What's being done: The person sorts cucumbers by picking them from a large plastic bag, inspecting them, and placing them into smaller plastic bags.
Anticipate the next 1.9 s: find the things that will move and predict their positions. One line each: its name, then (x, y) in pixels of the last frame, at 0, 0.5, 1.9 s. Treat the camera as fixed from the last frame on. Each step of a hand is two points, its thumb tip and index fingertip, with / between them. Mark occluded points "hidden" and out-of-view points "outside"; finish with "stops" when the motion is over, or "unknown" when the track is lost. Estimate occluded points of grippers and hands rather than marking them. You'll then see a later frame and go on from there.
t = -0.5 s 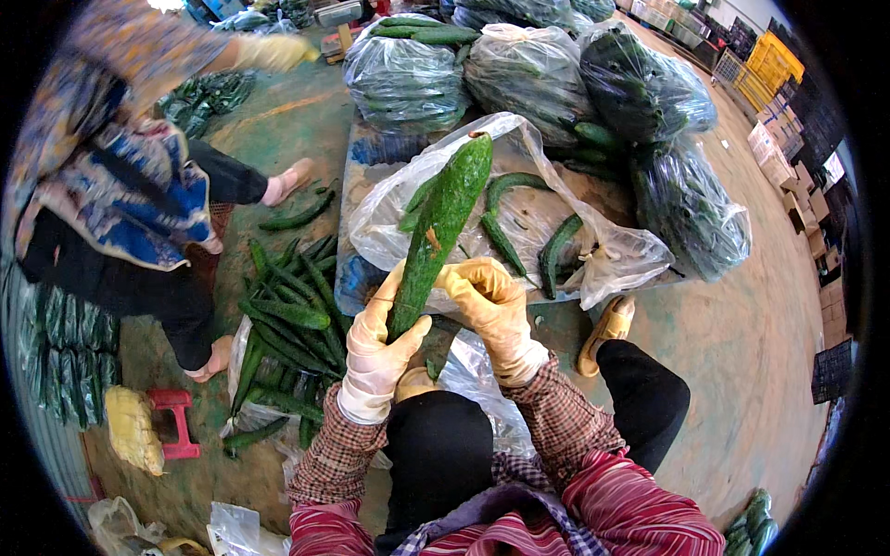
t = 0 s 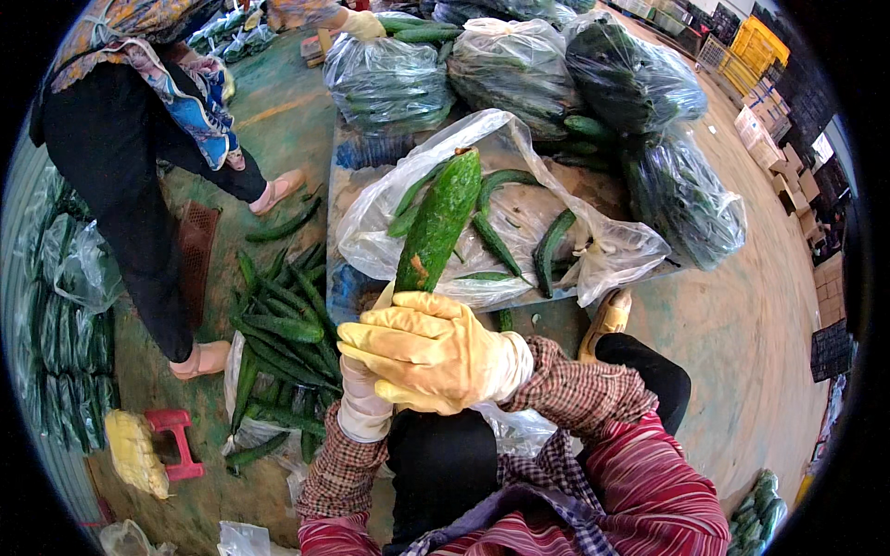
large green cucumber: (437, 229) (448, 297) (410, 372)
long dark green cucumber: hidden (271, 366) (249, 376)
left hand: (372, 326)/(400, 296) (441, 354)/(411, 303) (308, 418)/(331, 398)
right hand: (383, 388)/(349, 341) (442, 270)/(423, 261) (413, 328)/(403, 335)

